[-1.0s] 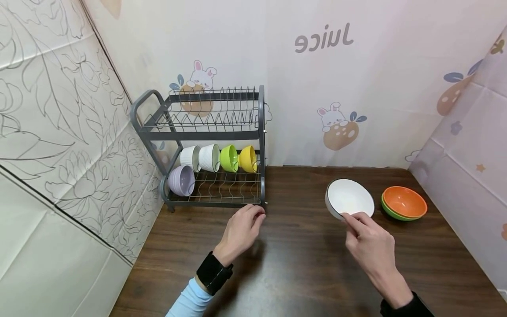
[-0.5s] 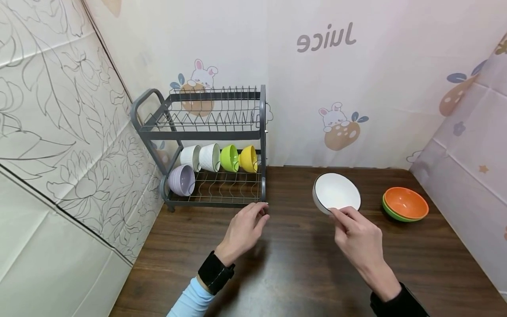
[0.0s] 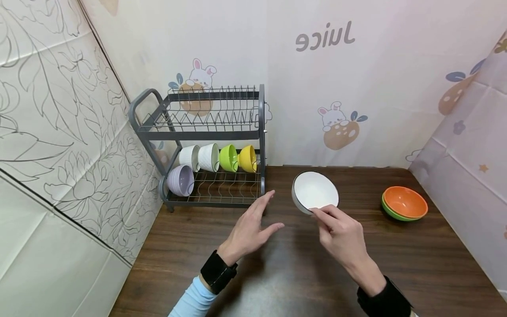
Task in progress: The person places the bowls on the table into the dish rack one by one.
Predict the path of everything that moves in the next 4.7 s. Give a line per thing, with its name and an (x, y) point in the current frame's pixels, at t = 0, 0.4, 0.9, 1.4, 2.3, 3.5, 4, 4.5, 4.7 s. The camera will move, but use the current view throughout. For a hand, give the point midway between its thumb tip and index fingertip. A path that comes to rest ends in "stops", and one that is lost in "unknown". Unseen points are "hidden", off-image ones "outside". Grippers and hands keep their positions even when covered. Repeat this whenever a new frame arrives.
white bowl with dark rim: (314, 193) (297, 196) (282, 201) (272, 199) (223, 185) (199, 181) (201, 181) (205, 181) (205, 180)
left hand: (287, 208) (286, 206) (282, 206) (275, 209) (231, 193) (209, 185) stops
right hand: (322, 216) (308, 220) (293, 225) (281, 223) (284, 222) stops

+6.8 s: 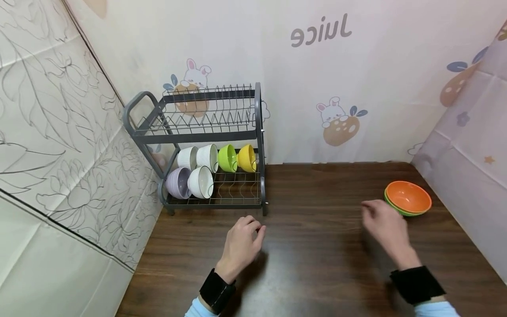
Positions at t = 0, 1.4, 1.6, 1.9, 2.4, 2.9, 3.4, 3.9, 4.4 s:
orange bowl: (409, 197) (411, 194) (408, 189) (397, 185) (372, 182) (354, 182) (343, 182) (327, 185) (315, 185)
left hand: (272, 232) (274, 233) (274, 233) (275, 233) (275, 233) (276, 233) (276, 234) (278, 232) (281, 223)
right hand: (372, 209) (415, 208) (413, 204) (403, 200) (378, 198) (362, 200) (350, 202) (336, 206) (324, 206)

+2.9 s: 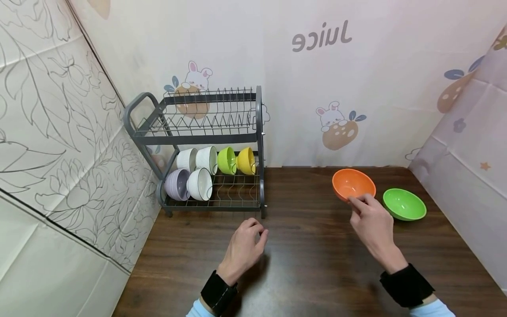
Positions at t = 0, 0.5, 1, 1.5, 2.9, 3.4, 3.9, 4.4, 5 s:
orange bowl: (353, 186) (342, 185) (327, 189) (315, 188) (282, 197) (274, 198) (241, 190) (240, 189) (254, 200)
left hand: (274, 236) (275, 237) (276, 234) (280, 226) (284, 206) (277, 206) (245, 200) (246, 200) (261, 211)
right hand: (360, 204) (348, 205) (334, 209) (323, 210) (290, 218) (283, 222) (289, 220) (282, 221) (272, 223)

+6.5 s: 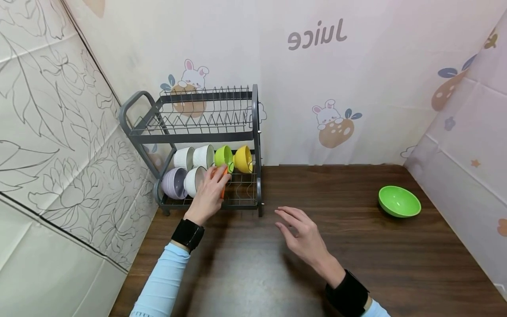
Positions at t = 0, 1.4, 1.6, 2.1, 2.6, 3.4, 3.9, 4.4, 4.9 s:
left hand: (232, 188) (234, 188) (232, 188) (229, 188) (232, 187) (275, 223) stops
right hand: (284, 220) (286, 220) (285, 219) (283, 220) (283, 223) (278, 230) (317, 217) (392, 209) (401, 213)

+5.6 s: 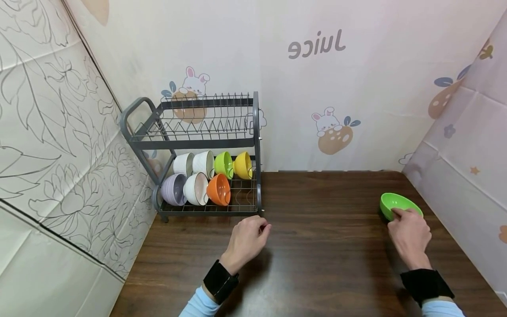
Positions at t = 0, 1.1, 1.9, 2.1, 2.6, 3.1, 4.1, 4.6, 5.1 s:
bright green bowl: (401, 208) (370, 195) (345, 194) (341, 195) (327, 195) (314, 196) (287, 202) (279, 206) (261, 199)
left hand: (277, 230) (278, 229) (278, 229) (278, 228) (280, 223) (284, 214) (287, 208) (286, 212) (272, 206)
right hand: (405, 216) (376, 208) (352, 208) (347, 209) (333, 210) (321, 212) (294, 221) (291, 226) (289, 225)

